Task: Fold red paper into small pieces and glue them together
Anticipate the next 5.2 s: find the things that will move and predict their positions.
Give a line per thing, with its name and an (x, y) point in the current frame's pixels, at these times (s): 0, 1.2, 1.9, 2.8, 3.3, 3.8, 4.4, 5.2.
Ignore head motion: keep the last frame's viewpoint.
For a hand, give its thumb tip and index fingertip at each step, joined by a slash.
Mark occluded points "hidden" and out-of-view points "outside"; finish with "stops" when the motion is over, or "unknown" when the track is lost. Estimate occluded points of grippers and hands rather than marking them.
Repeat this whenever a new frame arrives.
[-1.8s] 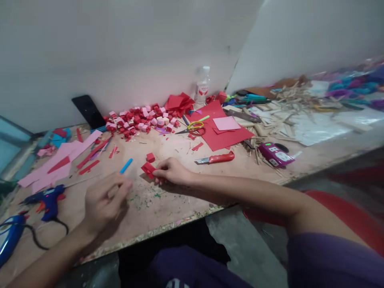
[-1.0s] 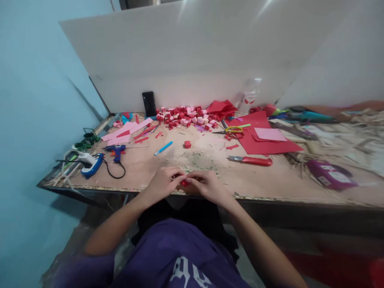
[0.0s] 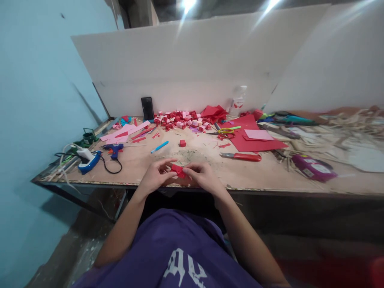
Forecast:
left hand: (177, 173)/(177, 162) (174, 165)/(173, 171) (178, 170)/(177, 172) (179, 174)/(179, 176) (178, 173)/(178, 176) (178, 172)/(177, 175) (177, 171)/(177, 174) (175, 166)/(174, 169)
right hand: (182, 169)/(181, 174) (181, 170)/(181, 176) (184, 170)/(182, 177) (181, 170)/(181, 176) (180, 171)/(180, 179) (178, 171)/(178, 176) (179, 169)/(179, 173) (182, 165)/(184, 167)

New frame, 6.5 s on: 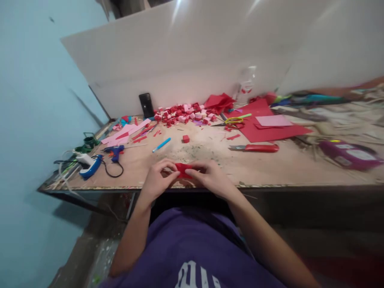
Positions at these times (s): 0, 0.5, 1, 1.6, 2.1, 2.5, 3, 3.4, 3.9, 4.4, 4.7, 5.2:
creased red paper piece: (182, 170) (184, 169) (182, 168) (180, 164) (178, 163) (181, 166) (183, 175) (183, 173) (186, 170) (185, 174) (184, 178) (184, 180)
left hand: (180, 172)/(177, 174) (175, 168)/(172, 165) (177, 166)/(177, 166) (177, 166)/(177, 167) (174, 164)/(173, 164) (175, 165)/(173, 165) (182, 170)/(181, 167) (179, 169)/(180, 167) (182, 171)/(181, 170) (182, 173)/(181, 168) (183, 174)/(184, 170) (181, 174)/(183, 173)
right hand: (187, 169)/(183, 172) (188, 166)/(187, 171) (188, 163)/(189, 162) (186, 166)/(186, 166) (187, 166)/(189, 170) (190, 164)/(190, 162) (187, 169)/(183, 169) (185, 172)/(181, 169) (189, 166)/(184, 163) (186, 170)/(184, 170) (185, 173)/(186, 172) (185, 174)/(187, 174)

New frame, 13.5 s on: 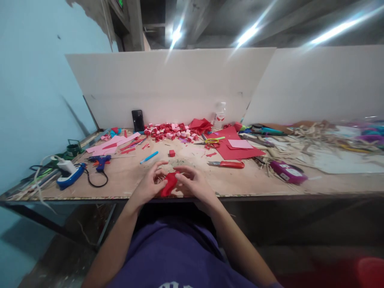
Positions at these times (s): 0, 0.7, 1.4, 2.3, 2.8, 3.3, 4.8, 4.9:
left hand: (170, 181)/(170, 166) (172, 181)/(171, 179) (171, 177)/(172, 177) (172, 180)/(170, 176) (170, 177)/(168, 178) (171, 187)/(172, 178) (170, 181)/(169, 181) (171, 181)/(170, 182)
right hand: (175, 175)/(173, 168) (174, 180)/(173, 179) (175, 179)/(171, 178) (174, 177)/(171, 181) (174, 179)/(172, 183) (176, 179)/(174, 181) (172, 180)/(170, 186) (172, 180)/(172, 188)

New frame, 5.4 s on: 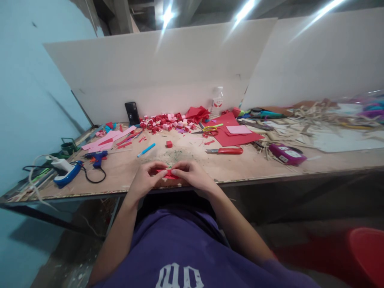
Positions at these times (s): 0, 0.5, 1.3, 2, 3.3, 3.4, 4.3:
creased red paper piece: (168, 174) (168, 176) (167, 176) (165, 174) (167, 167) stops
right hand: (170, 171)/(170, 175) (170, 174)/(170, 178) (170, 177)/(172, 182) (170, 174)/(171, 181) (172, 168)/(173, 165) (173, 168)/(174, 167) (174, 168)/(167, 166)

